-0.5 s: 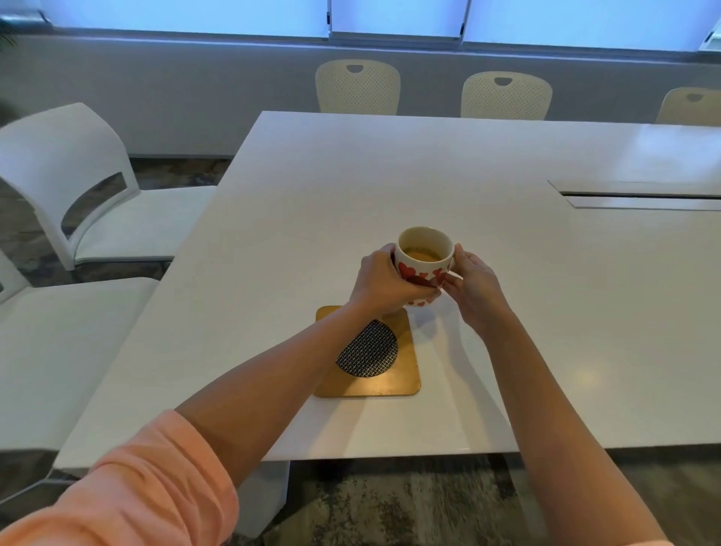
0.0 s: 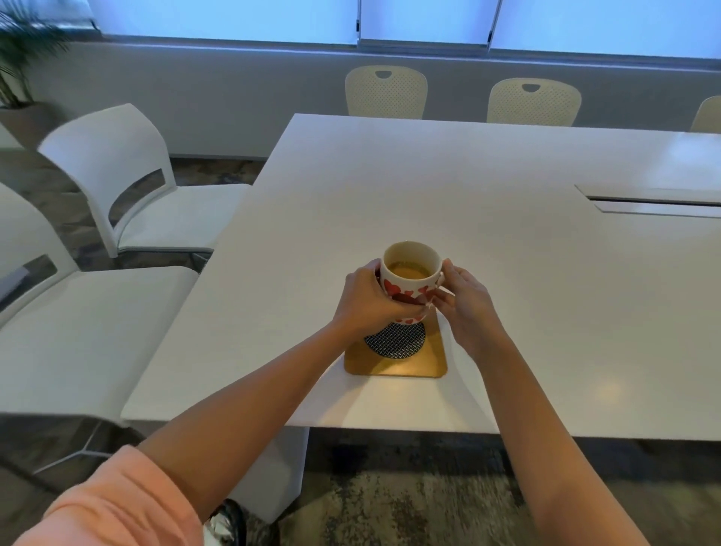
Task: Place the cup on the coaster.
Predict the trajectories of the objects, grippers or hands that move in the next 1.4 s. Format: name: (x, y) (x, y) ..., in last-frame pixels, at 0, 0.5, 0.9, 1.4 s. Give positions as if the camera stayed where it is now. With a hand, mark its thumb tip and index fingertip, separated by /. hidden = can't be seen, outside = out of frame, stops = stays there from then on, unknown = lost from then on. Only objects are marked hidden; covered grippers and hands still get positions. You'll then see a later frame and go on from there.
white cup with red pattern: (410, 278) (393, 298) (400, 304) (400, 305)
left hand: (428, 304)/(400, 267) (412, 325)/(385, 279) (415, 333)/(391, 287) (415, 336)/(393, 287)
right hand: (445, 264)/(430, 268) (430, 282)/(420, 285) (438, 292)/(427, 293) (437, 292)/(424, 295)

